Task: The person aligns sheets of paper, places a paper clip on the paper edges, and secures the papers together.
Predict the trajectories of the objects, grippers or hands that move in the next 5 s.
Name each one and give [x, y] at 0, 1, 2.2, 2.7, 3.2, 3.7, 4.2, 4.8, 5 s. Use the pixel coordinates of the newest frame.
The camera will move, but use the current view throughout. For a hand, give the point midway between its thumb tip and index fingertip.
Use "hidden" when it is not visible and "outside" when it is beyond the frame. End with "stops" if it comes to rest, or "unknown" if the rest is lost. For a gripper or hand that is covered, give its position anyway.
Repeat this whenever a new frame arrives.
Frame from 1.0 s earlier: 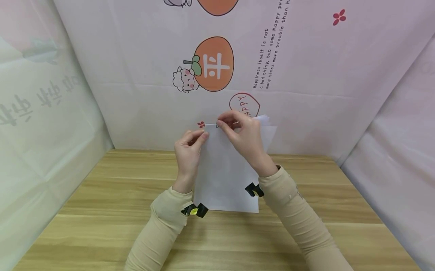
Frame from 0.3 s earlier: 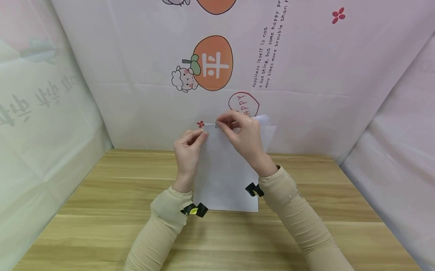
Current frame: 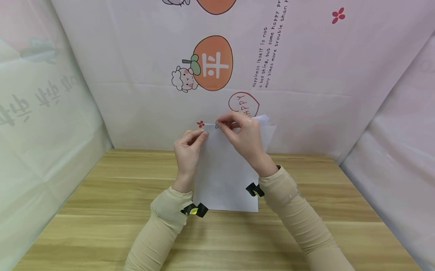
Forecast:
right hand: [223, 122] [222, 124] [221, 126] [220, 126] [221, 127] [221, 126] [226, 124] [239, 123] [244, 122]

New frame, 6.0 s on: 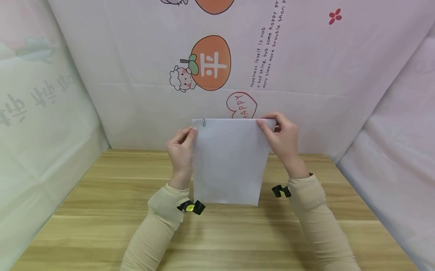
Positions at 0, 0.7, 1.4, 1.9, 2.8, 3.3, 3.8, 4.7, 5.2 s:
stack of white paper sheets: [229, 162] [229, 161] [228, 160] [228, 160] [228, 159] [228, 162] [230, 163] [228, 171] [229, 175]
left hand: [200, 128] [199, 128] [199, 128] [199, 129] [201, 130] [201, 136] [203, 135] [204, 137] [206, 142]
right hand: [265, 121] [269, 130] [261, 141] [258, 149] [258, 148] [257, 149] [260, 149] [256, 154] [256, 158]

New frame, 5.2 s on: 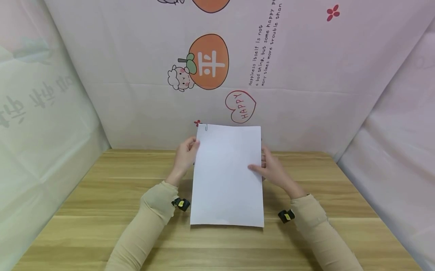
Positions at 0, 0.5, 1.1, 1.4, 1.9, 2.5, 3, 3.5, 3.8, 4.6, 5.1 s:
stack of white paper sheets: [228, 174] [228, 177] [228, 180] [228, 181] [228, 182] [230, 183] stops
small green paper clip: [207, 127] [208, 131] [209, 135] [209, 137] [210, 140] [212, 143] [212, 146] [212, 147] [211, 149] [209, 151] [208, 152]
left hand: [205, 141] [206, 145] [207, 148] [207, 148] [208, 152] [211, 159] [212, 161] [212, 162] [211, 163] [208, 164] [207, 167]
right hand: [256, 157] [255, 161] [255, 163] [255, 163] [255, 164] [255, 165] [255, 167] stops

